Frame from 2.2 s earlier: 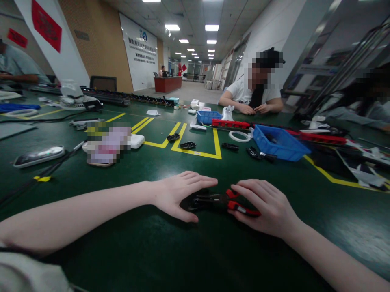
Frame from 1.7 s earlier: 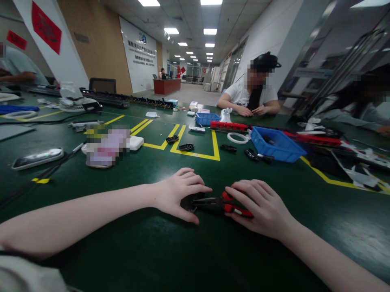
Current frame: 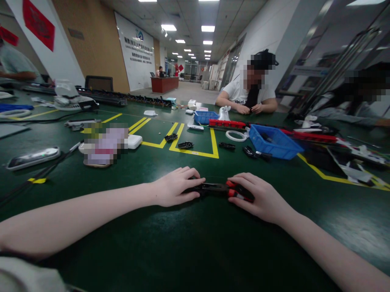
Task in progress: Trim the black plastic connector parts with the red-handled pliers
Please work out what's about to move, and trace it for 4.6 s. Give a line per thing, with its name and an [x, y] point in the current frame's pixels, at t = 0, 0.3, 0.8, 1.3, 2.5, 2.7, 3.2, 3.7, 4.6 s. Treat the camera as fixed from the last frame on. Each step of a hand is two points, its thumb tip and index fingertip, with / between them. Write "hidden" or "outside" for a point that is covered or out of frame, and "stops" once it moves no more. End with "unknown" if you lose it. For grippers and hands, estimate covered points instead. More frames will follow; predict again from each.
red-handled needle-nose pliers: [228, 190] [228, 189] [229, 192] [231, 193] [234, 194] [234, 195] [233, 197] stops
left hand: [198, 193]/[208, 182] [198, 195]/[207, 183] [198, 197]/[206, 186] [199, 197]/[208, 185] [199, 199]/[209, 188] [200, 199]/[209, 188] [202, 201]/[209, 189] [202, 201]/[209, 188] [202, 207]/[197, 195]
right hand: [232, 197]/[228, 182] [231, 198]/[226, 181] [232, 199]/[231, 187] [234, 199]/[233, 186] [235, 203]/[235, 190] [234, 204]/[235, 190] [233, 206]/[234, 194] [232, 205]/[232, 192] [236, 204]/[230, 193]

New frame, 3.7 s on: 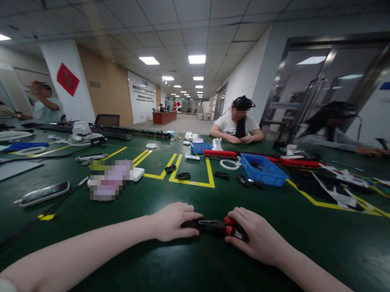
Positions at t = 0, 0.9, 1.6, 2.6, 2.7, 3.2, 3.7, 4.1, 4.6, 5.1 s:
left hand: [199, 233]/[205, 218] [199, 240]/[194, 227] [198, 243]/[194, 225] [199, 241]/[194, 227] [199, 243]/[194, 226] [197, 243]/[196, 225] [199, 240]/[196, 227] stops

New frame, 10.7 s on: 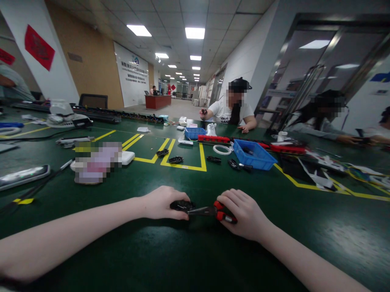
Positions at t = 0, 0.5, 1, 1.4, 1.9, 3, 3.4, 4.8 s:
red-handled needle-nose pliers: [216, 211] [217, 206] [216, 198] [218, 198] [216, 212] [218, 214] [217, 214] [221, 216]
black plastic connector part: [182, 206] [181, 206] [181, 209] [181, 210] [188, 219] stops
left hand: [187, 219]/[189, 205] [188, 218]/[193, 204] [186, 221]/[193, 204] [186, 225]/[188, 205] [193, 231]/[191, 210] [193, 231]/[192, 213] [193, 230]/[193, 212] [231, 217]/[242, 209]
right hand: [221, 212]/[216, 201] [222, 209]/[215, 198] [219, 204]/[214, 191] [220, 204]/[216, 188] [223, 213]/[212, 199] [224, 213]/[217, 204] [224, 212]/[216, 203] [221, 214]/[214, 191]

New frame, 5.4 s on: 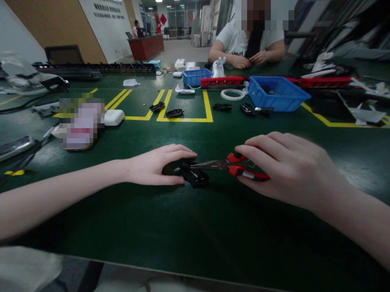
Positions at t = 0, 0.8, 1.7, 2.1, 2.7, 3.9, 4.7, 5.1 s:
red-handled needle-nose pliers: [232, 165] [228, 170] [225, 167] [233, 152] [227, 153] [233, 152] stops
black plastic connector part: [193, 174] [186, 172] [186, 173] [189, 174] [194, 172] [207, 172] [204, 176] [203, 179]
left hand: [183, 177]/[199, 154] [185, 179]/[193, 162] [186, 178]/[194, 162] [184, 176]/[191, 166] [184, 174]/[191, 171] [205, 167]/[203, 168] [202, 186]/[213, 168] [201, 190]/[210, 173]
right hand: [239, 163]/[237, 151] [239, 169]/[233, 160] [237, 170]/[231, 160] [239, 158]/[236, 143] [225, 162]/[223, 147] [209, 175]/[208, 175] [219, 170]/[213, 172] [216, 175]/[211, 179]

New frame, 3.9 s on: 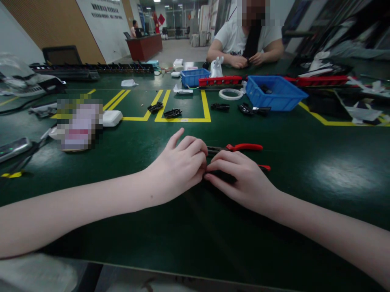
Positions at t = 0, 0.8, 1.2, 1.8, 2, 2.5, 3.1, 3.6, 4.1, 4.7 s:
red-handled needle-nose pliers: [235, 152] [235, 152] [235, 152] [235, 152] [235, 152] [235, 152] [230, 146] [241, 154] [242, 160] [244, 163]
black plastic connector part: [205, 173] [202, 176] [201, 179] [201, 180] [199, 178] [199, 174] [197, 163] [198, 160] [202, 164] [202, 167]
left hand: [202, 167]/[201, 168] [200, 186]/[210, 169] [199, 190]/[207, 173] [200, 190]/[207, 174] [200, 189]/[207, 174] [201, 187]/[207, 171] [201, 172]/[207, 159] [202, 166]/[205, 156] [200, 168]/[208, 161] [200, 170]/[210, 164]
right hand: [207, 175]/[205, 175] [216, 170]/[211, 172] [214, 175]/[209, 179] [212, 177]/[208, 180] [209, 179]/[207, 181] [209, 176]/[204, 179] [232, 152]/[230, 139] [241, 163]/[243, 151] [243, 168]/[242, 153] [248, 171]/[244, 154]

